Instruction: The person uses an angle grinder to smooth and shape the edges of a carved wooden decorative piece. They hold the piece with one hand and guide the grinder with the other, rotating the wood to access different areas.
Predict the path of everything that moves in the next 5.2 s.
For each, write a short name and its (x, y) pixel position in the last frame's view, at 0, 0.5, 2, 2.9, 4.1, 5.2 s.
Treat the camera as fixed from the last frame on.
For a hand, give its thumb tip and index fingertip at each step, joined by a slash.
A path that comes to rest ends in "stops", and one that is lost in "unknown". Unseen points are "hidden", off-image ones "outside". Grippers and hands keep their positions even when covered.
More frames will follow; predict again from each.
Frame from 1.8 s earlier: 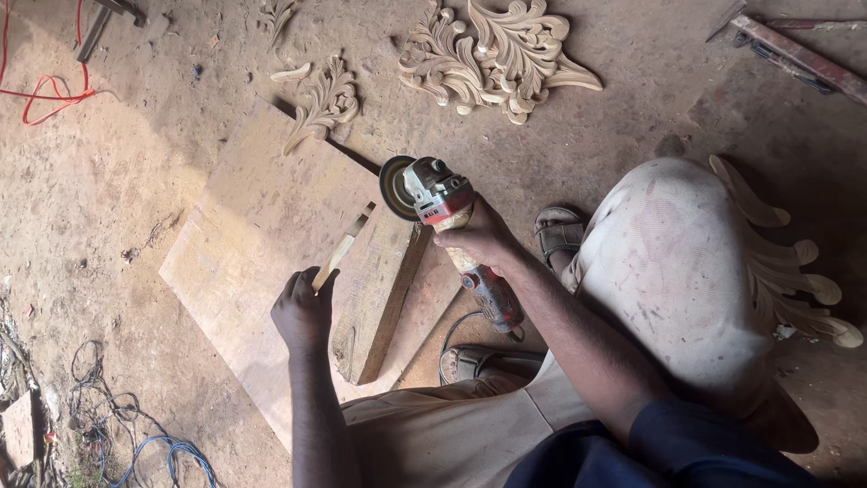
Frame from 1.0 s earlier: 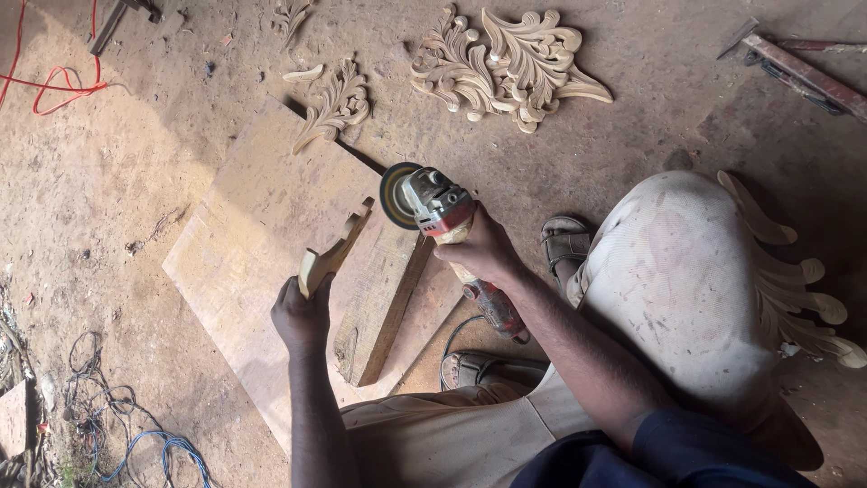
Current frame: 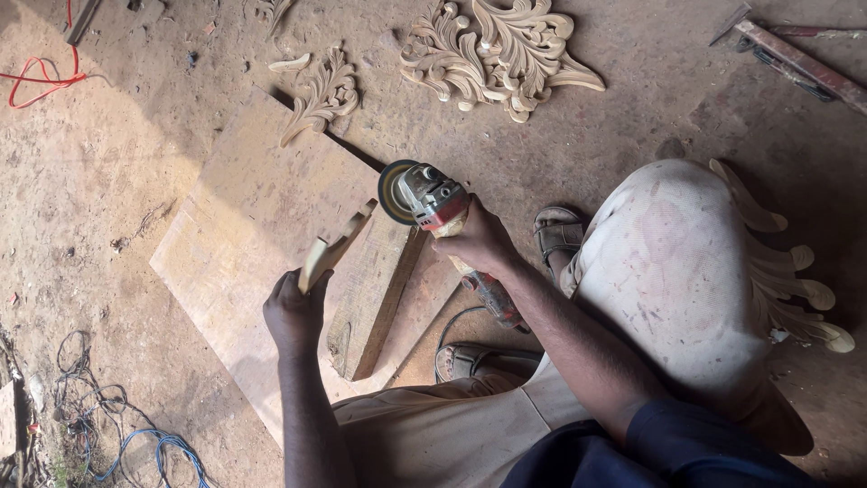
red and grey angle grinder: (452, 233) (445, 231) (480, 222) (444, 230) (427, 252) (436, 243)
carved wooden leaf ornament: (335, 248) (336, 249) (367, 295) (295, 270) (278, 251) (280, 257)
left hand: (327, 271)/(308, 272) (331, 271)/(311, 273) (371, 280)/(347, 246) (297, 276)/(285, 281) (295, 268)/(292, 272) (304, 269)/(296, 268)
right hand: (438, 245)/(454, 198) (437, 250)/(454, 204) (467, 216)/(472, 199) (429, 229)/(429, 204) (411, 267)/(401, 214) (418, 256)/(410, 217)

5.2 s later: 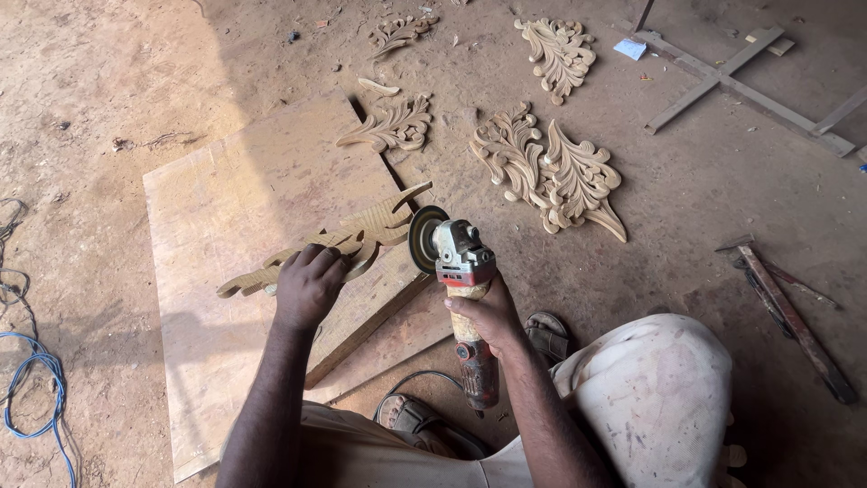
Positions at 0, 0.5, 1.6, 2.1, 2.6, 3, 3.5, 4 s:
red and grey angle grinder: (467, 304) (467, 296) (442, 316) (452, 330) (440, 329) (442, 329) (433, 331) (469, 294)
carved wooden leaf ornament: (336, 244) (303, 286) (311, 287) (303, 290) (296, 297) (302, 302) (314, 302) (316, 293)
left hand: (349, 264)/(343, 260) (352, 262)/(348, 263) (381, 275)/(386, 272) (363, 270)/(363, 275) (359, 282)/(357, 281) (343, 290)/(334, 287) (337, 296)/(328, 289) (299, 314)/(272, 305)
right hand: (450, 306)/(456, 271) (449, 303)/(477, 268) (432, 332)/(462, 298) (437, 327)/(450, 302) (423, 329)/(435, 304) (428, 324)/(432, 307) (420, 319)/(421, 309) (484, 277)/(463, 264)

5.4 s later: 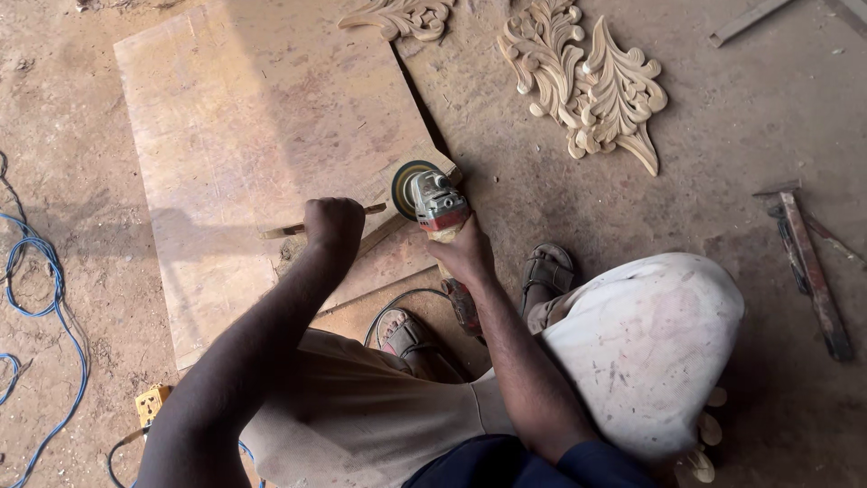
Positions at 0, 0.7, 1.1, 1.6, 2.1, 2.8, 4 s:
red and grey angle grinder: (446, 240) (433, 248) (435, 249) (444, 248) (459, 244) (465, 234) (477, 227)
carved wooden leaf ornament: (325, 221) (327, 223) (327, 224) (322, 222) (329, 208) (335, 181) (350, 209)
left hand: (342, 226)/(344, 226) (351, 228)/(352, 227) (351, 232)/(352, 229) (343, 228)/(342, 222) (329, 209)/(328, 210) (327, 192)/(321, 202) (372, 275)/(356, 251)
right hand: (430, 246)/(454, 214) (419, 257)/(446, 227) (420, 259)/(447, 226) (425, 251)/(441, 220) (441, 238)/(445, 218) (446, 230)/(451, 207) (468, 206)/(477, 196)

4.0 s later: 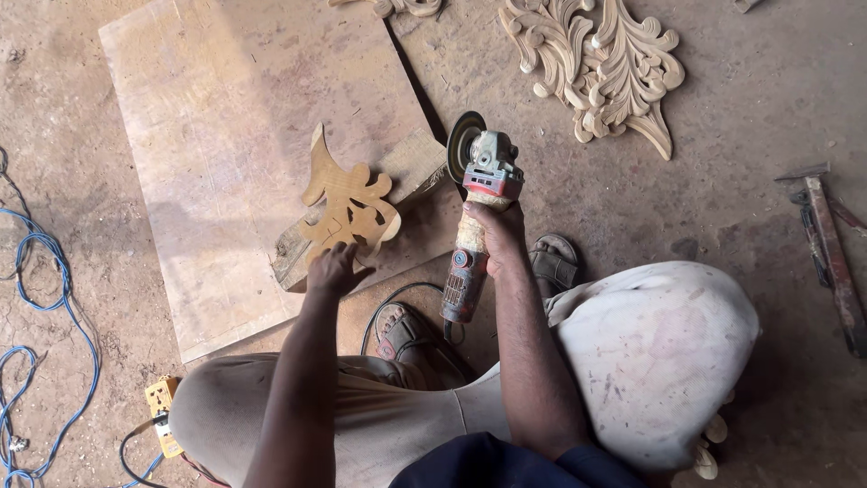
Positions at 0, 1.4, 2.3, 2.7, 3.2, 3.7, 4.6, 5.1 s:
red and grey angle grinder: (478, 226) (436, 239) (442, 243) (442, 242) (446, 241) (444, 240) (447, 241) (453, 241)
carved wooden leaf ornament: (344, 203) (281, 146) (275, 142) (302, 143) (311, 148) (315, 146) (237, 147) (232, 145)
left hand: (372, 272)/(354, 248) (224, 119)/(181, 107) (216, 112)/(171, 101) (244, 109)/(199, 90) (256, 109)/(209, 86) (264, 107)/(219, 86) (147, 133)/(57, 125) (138, 136)/(69, 130)
right hand: (468, 205)/(477, 192) (419, 227)/(421, 212) (421, 236)/(424, 208) (420, 237)/(425, 209) (424, 235)/(425, 210) (424, 238)/(427, 212) (432, 229)/(431, 209) (437, 229)/(437, 202)

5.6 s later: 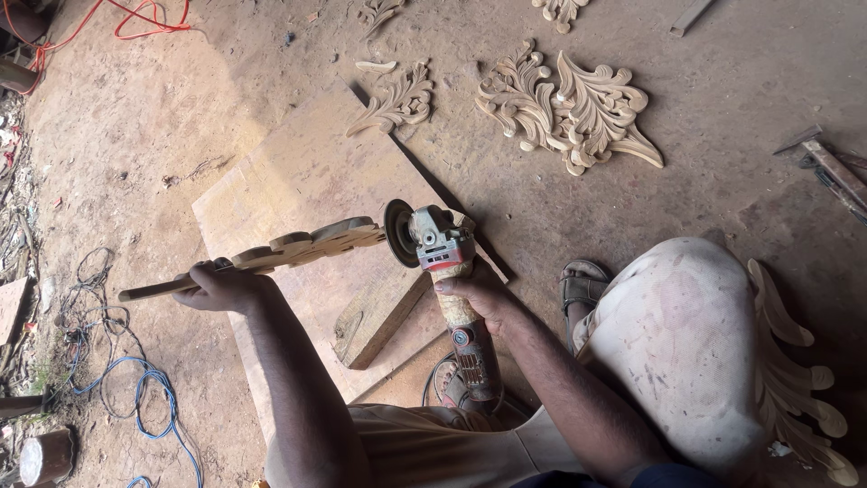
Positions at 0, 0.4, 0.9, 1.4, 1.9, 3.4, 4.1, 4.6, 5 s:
red and grey angle grinder: (454, 298) (444, 297) (445, 295) (467, 282) (453, 290) (453, 288) (484, 259) (484, 272) (503, 269)
carved wooden leaf ornament: (275, 253) (268, 256) (260, 260) (265, 257) (271, 262) (275, 260) (327, 309) (369, 342) (370, 341)
left hand: (199, 269)/(182, 269) (201, 265)/(178, 267) (202, 265)/(182, 266) (196, 272)/(192, 277) (204, 264)/(202, 266) (205, 265)/(208, 266) (252, 317)/(253, 308) (304, 326)/(295, 338) (420, 343)/(403, 305)
right hand: (438, 287)/(437, 265) (427, 296)/(423, 269) (430, 300)/(426, 267) (448, 280)/(442, 250) (435, 291)/(431, 259) (434, 292)/(436, 253) (468, 259)/(472, 237) (470, 265)/(478, 245) (489, 259)/(505, 243)

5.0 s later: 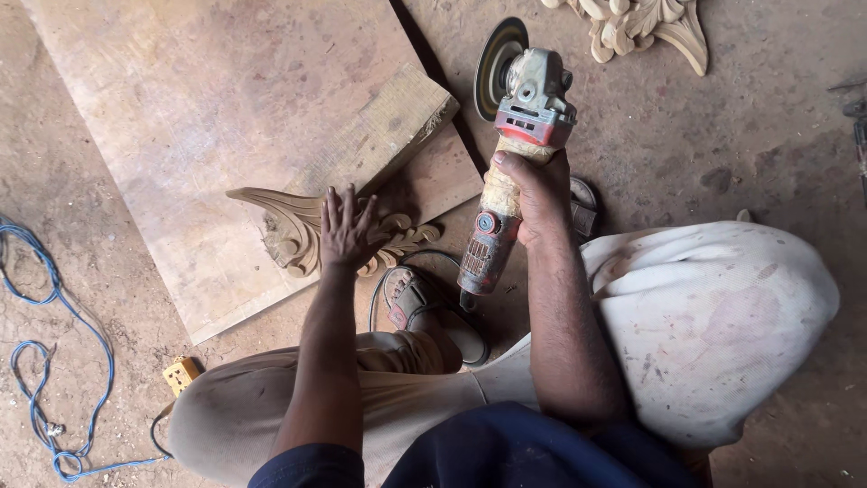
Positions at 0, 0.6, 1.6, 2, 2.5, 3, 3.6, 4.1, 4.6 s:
red and grey angle grinder: (515, 171) (530, 150) (413, 195) (413, 203) (419, 205) (438, 207) (454, 211) (474, 187) (484, 184)
carved wooden leaf ornament: (332, 235) (312, 213) (278, 157) (286, 159) (287, 170) (275, 185) (271, 190) (281, 209) (261, 217)
left hand: (391, 235)/(369, 190) (312, 209)/(282, 208) (271, 178)/(257, 179) (279, 180)/(263, 177) (274, 188)/(262, 180) (270, 208)/(266, 198) (262, 221)/(258, 209) (287, 232)/(282, 226) (279, 254)/(275, 237)
right hand: (500, 158)/(519, 131) (517, 140)/(539, 111) (398, 219)/(431, 165) (395, 228)/(429, 172) (403, 234)/(432, 167) (416, 227)/(419, 168) (432, 233)/(422, 161) (455, 215)/(478, 139) (460, 224)/(485, 143)

